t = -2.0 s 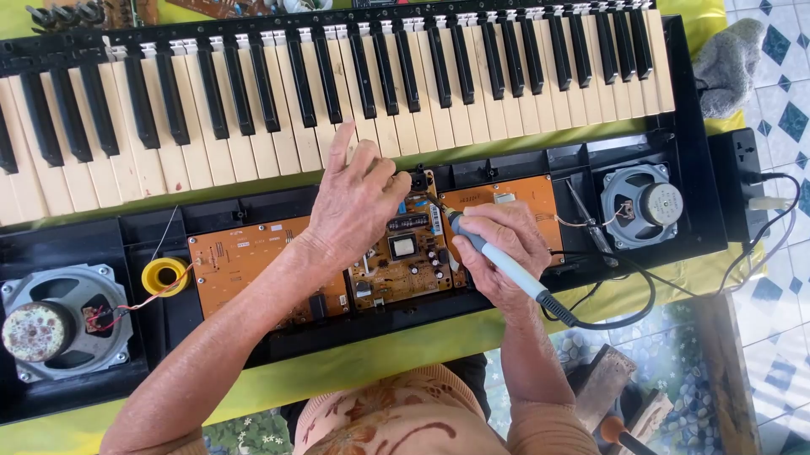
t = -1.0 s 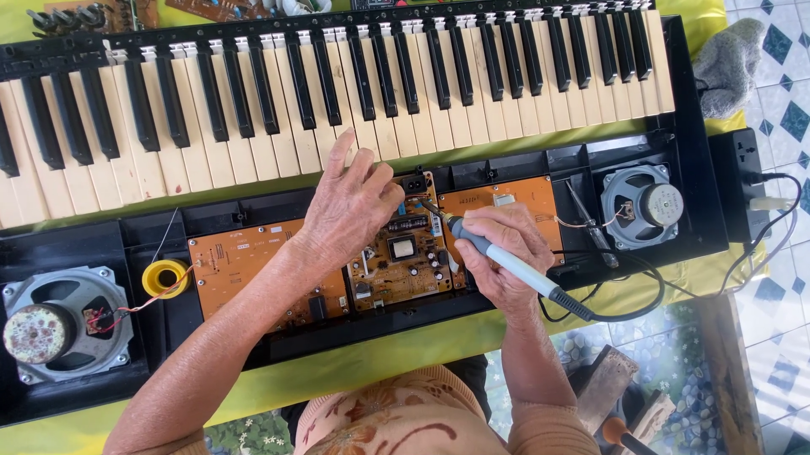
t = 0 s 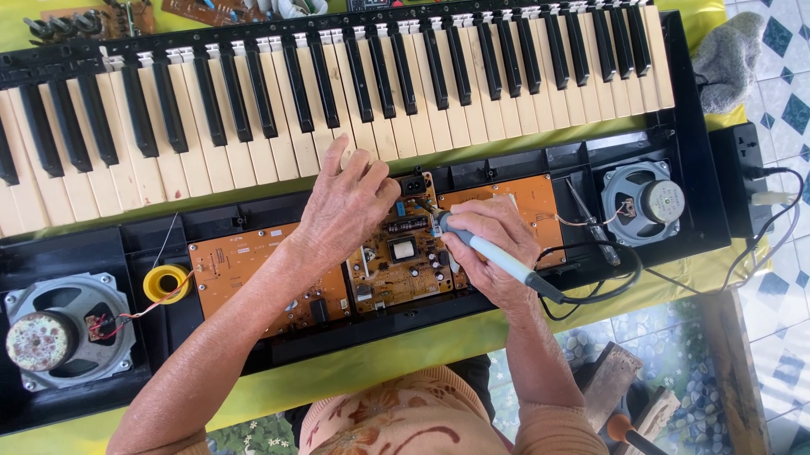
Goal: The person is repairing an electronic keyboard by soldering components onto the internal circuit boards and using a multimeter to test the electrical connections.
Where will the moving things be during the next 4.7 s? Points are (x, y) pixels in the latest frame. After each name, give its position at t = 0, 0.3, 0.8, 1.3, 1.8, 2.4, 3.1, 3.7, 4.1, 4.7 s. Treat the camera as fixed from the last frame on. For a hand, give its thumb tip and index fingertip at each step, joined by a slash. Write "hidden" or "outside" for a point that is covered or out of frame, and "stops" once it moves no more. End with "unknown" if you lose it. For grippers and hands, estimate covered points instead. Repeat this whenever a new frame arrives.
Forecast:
light blue and grey soldering iron: (482, 245) (498, 241) (483, 236) (486, 237) (482, 240) (475, 243) stops
left hand: (380, 187)/(383, 189) (379, 189)/(384, 191) (378, 189)/(385, 190) (379, 190)/(385, 190) (380, 185)/(386, 187) (385, 176)/(387, 178) (395, 167)/(391, 177) (403, 164)/(396, 177) (401, 155)/(395, 172) (382, 161)/(382, 164)
right hand: (445, 228)/(448, 220) (459, 221)/(465, 214) (445, 220)/(452, 213) (444, 224)/(452, 215) (443, 226)/(448, 216) (437, 228)/(442, 220) stops

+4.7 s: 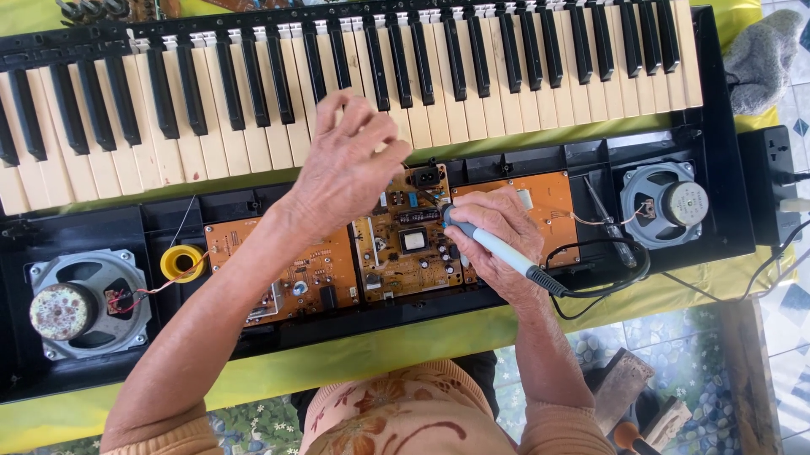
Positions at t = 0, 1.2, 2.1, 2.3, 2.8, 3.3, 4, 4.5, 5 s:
light blue and grey soldering iron: (482, 236) (531, 235) (420, 148) (419, 148) (414, 148) (409, 153) (418, 150) (425, 154) (419, 157)
left hand: (396, 151)/(396, 154) (363, 179)/(360, 182) (366, 180)/(361, 185) (364, 176)/(362, 183) (360, 179)/(366, 186) (368, 183)/(379, 186) (387, 171)/(383, 173) (380, 171)/(376, 175) (377, 168)/(378, 172)
right hand: (446, 223)/(450, 213) (497, 212)/(499, 213) (407, 158)/(406, 156) (408, 156)/(408, 156) (411, 155)/(418, 151) (401, 155)/(407, 155) (401, 156)/(405, 155) (413, 159)/(413, 155) (412, 167)/(414, 159)

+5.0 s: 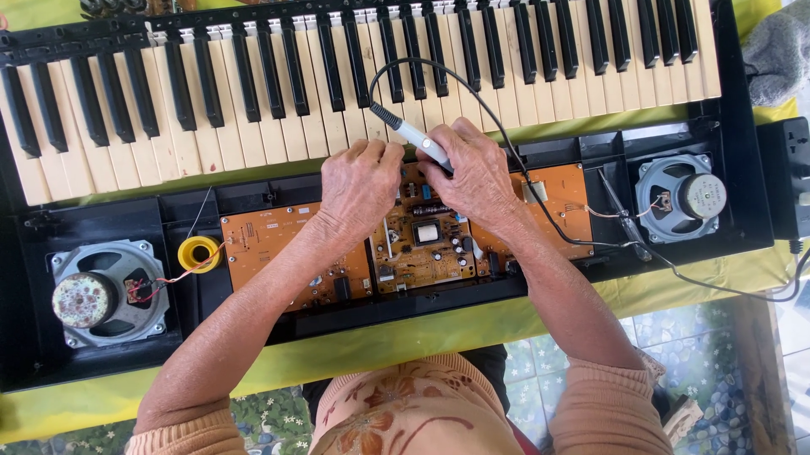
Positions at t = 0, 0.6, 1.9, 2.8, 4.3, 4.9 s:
light blue and grey soldering iron: (432, 149) (437, 143) (469, 128) (576, 213) (544, 261) (609, 251)
left hand: (390, 161)/(391, 165) (404, 151)/(410, 154) (387, 154)/(392, 161) (282, 265)/(277, 259) (392, 321)/(396, 314) (390, 319)/(394, 310)
right hand: (425, 160)/(426, 152) (422, 165)/(430, 150) (442, 133)/(443, 142) (601, 217)/(557, 207) (518, 259)/(517, 242) (589, 244)/(591, 228)

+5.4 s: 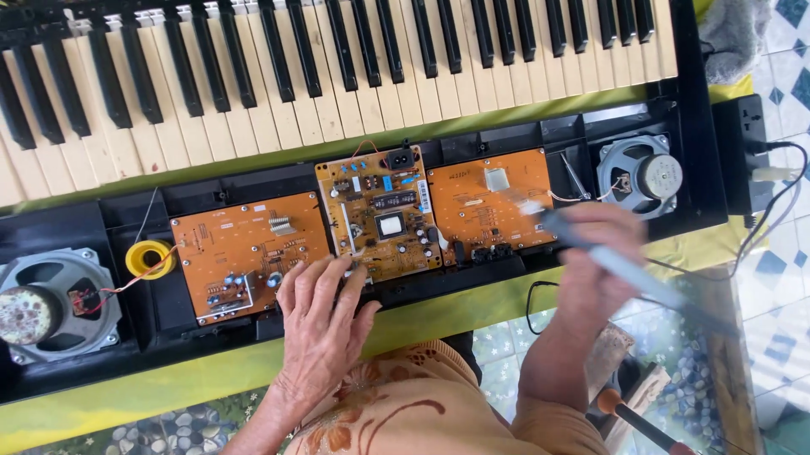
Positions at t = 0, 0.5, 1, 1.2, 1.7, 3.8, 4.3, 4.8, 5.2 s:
light blue and grey soldering iron: (605, 257) (450, 249) (435, 239) (434, 230) (428, 243) hidden hidden outside (519, 201)
left hand: (378, 299)/(364, 268) (388, 284)/(357, 239) (389, 286)/(356, 241) (391, 288)/(355, 239) (390, 288)/(351, 239) (397, 293)/(376, 250) (395, 291)/(374, 245) (403, 288)/(388, 226) (480, 225)/(482, 171)
right hand: (577, 245)/(571, 236) (418, 255)/(421, 226) (404, 246)/(407, 220) (404, 230)/(406, 211) (397, 243)/(403, 225) unknown

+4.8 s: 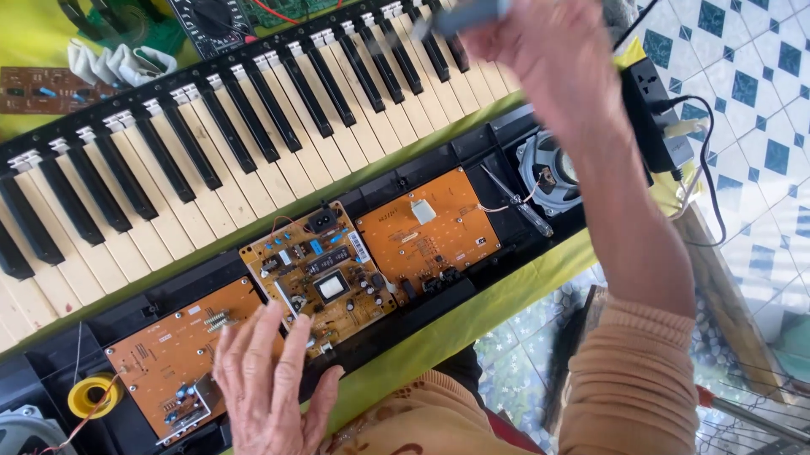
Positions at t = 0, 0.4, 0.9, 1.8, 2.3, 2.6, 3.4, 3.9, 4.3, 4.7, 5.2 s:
light blue and grey soldering iron: (487, 13) (409, 267) (431, 250) (440, 178) (360, 221) (359, 234) (492, 214) (627, 131) (682, 97) (642, 119) (639, 121)
left hand: (340, 363)/(298, 315) (384, 291)/(369, 240) (415, 316)/(400, 238) (399, 220)/(406, 211) (322, 269)/(346, 255) (325, 274)/(342, 271) (465, 188)/(452, 186) (423, 157)/(440, 150) (325, 247)/(316, 221) (291, 270)/(280, 249) (275, 307)/(260, 280)
right hand: (483, 20)/(453, 34) (418, 279)/(378, 253) (543, 220)/(568, 167) (700, 53)/(698, 41) (593, 53)/(588, 37) (613, 56)/(607, 52) (529, 232)/(521, 189) unknown

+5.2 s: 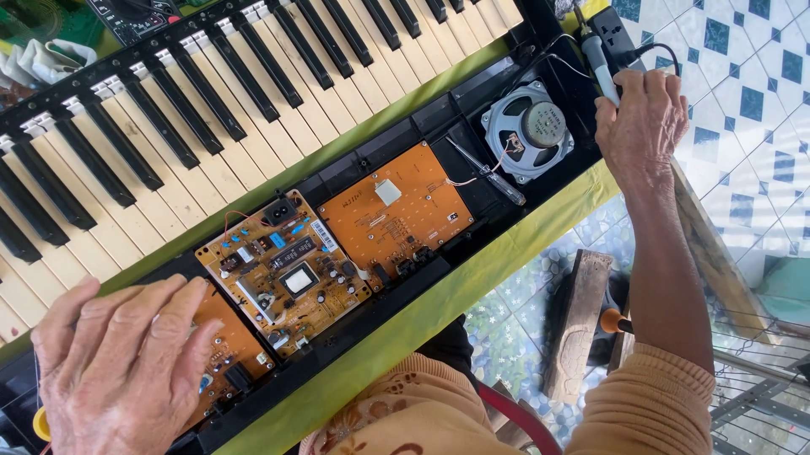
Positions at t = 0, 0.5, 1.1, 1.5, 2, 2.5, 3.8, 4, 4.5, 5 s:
light blue and grey soldering iron: (604, 75) (596, 69) (589, 72) (584, 74) (577, 76) stops
clear-handled screwdriver: (487, 173) (487, 173) (487, 173) (487, 173) (487, 173) (485, 172) (328, 225) (327, 209) (320, 197) (318, 197)
left hand: (220, 312)/(199, 285) (230, 339)/(216, 312) (221, 348)/(202, 323) (218, 356)/(202, 329) (240, 390)/(225, 356) (299, 373)/(286, 347) (305, 236)/(306, 207) (313, 211)/(320, 197) (310, 205)/(302, 210) (310, 202)/(303, 207)
right hand: (604, 100)/(618, 87) (573, 70)/(582, 50) (545, 22)/(551, 30) (543, 35)/(546, 26) (530, 99)/(531, 81) (497, 199)/(513, 189) (316, 239)/(305, 216) (297, 232)/(295, 203) (284, 220)/(271, 200) (282, 219)/(271, 200)

